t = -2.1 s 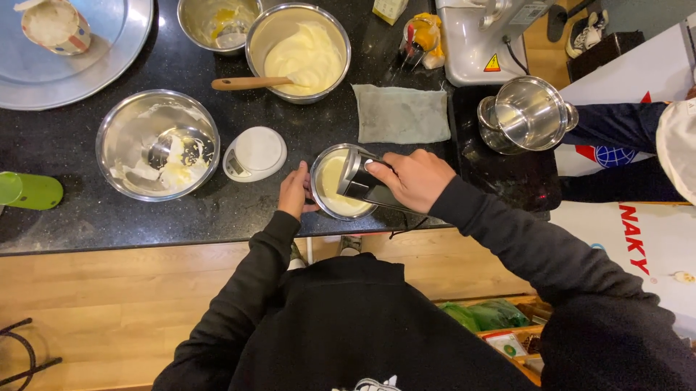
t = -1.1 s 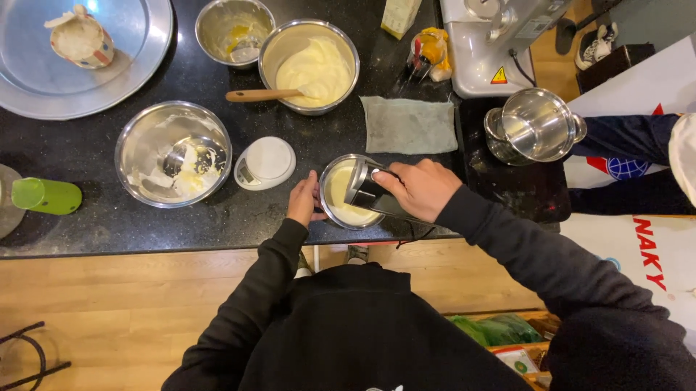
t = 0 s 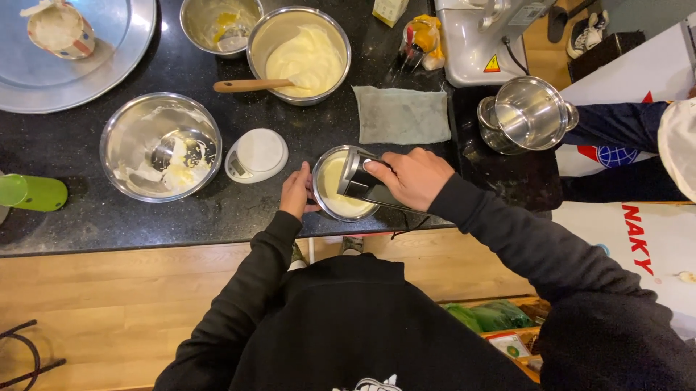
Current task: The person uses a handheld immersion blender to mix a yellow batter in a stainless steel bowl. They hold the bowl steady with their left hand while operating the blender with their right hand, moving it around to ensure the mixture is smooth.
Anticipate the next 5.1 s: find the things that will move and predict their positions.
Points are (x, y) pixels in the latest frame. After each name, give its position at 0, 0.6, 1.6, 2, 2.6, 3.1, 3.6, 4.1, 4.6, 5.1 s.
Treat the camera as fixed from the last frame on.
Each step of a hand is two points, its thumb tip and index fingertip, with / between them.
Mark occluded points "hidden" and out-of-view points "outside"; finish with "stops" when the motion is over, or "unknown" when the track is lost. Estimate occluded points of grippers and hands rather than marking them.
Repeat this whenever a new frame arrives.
right hand: (371, 164)/(384, 164) (373, 164)/(386, 164) (375, 162)/(387, 165) (375, 161)/(388, 167) (377, 160)/(387, 162) (377, 159)/(388, 165) (377, 158)/(387, 168) (376, 157)/(391, 173) (369, 192)/(390, 172) (373, 189)/(390, 162)

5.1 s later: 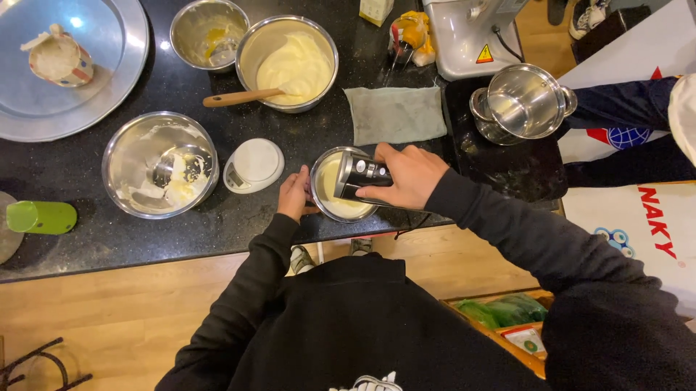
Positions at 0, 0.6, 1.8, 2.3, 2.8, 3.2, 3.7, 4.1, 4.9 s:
left hand: (303, 166)/(310, 183) (303, 166)/(310, 183) (313, 171)/(314, 184) (314, 172)/(315, 185) (314, 172)/(314, 184) (304, 189)/(308, 198) (342, 248)/(344, 271) (289, 195)/(296, 210) (303, 167)/(320, 184)
right hand: (363, 191)/(379, 162) (361, 193)/(362, 153) (356, 196)/(353, 153) (356, 190)/(353, 152) (360, 193)/(358, 153) (359, 196)/(357, 155) (360, 196)/(358, 156) (360, 195)/(357, 155) (358, 178)/(361, 148)

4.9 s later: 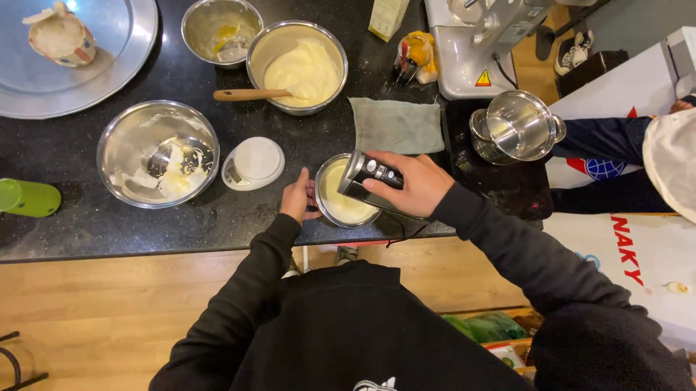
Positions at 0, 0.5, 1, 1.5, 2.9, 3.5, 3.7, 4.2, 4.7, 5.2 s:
left hand: (303, 168)/(318, 186) (304, 166)/(316, 183) (305, 164)/(315, 182) (304, 165)/(312, 181) (305, 165)/(312, 181) (305, 166)/(311, 182) (306, 164)/(312, 181) (304, 163)/(310, 179) (291, 164)/(310, 179) (288, 162)/(308, 178)
right hand: (365, 180)/(368, 153) (384, 168)/(369, 155) (382, 167)/(368, 154) (373, 193)/(361, 152) (373, 188)/(361, 148) (373, 193)/(360, 152) (372, 190)/(358, 151) (373, 186)/(359, 148) (367, 187)/(353, 150) (367, 185)/(355, 149)

